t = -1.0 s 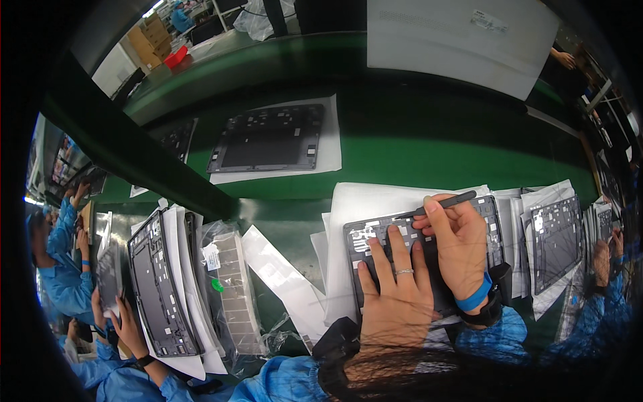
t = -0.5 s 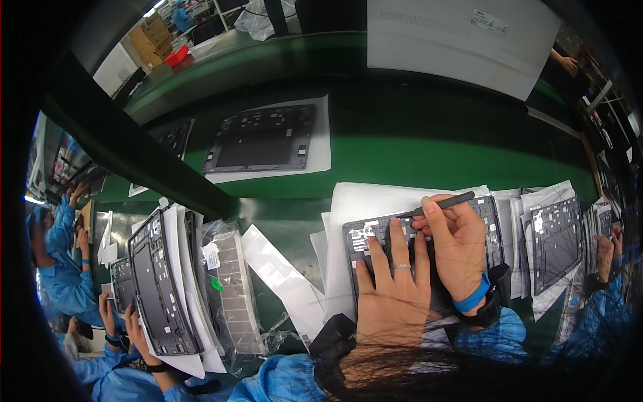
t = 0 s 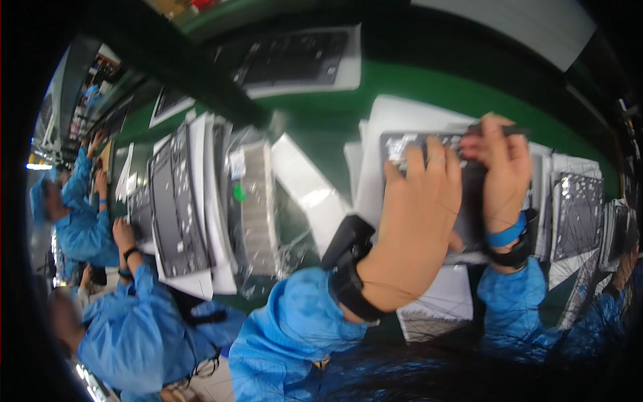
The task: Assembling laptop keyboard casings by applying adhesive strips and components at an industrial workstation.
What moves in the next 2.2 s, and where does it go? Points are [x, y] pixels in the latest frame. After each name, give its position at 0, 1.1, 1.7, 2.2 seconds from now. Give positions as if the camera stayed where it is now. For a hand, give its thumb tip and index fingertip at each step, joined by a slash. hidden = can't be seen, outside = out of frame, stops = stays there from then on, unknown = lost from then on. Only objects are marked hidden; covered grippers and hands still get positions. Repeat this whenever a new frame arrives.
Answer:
black tweezers: [494, 132] [357, 242] [422, 255] [554, 194]
small gray adhesive strip: hidden hidden [377, 276] [521, 180]
left hand: [450, 238]/[445, 155] [361, 314]/[345, 247] [362, 315]/[338, 249] [511, 248]/[517, 191]
right hand: [495, 122]/[487, 121] [351, 254]/[357, 246] [404, 264]/[408, 255] [545, 185]/[545, 185]

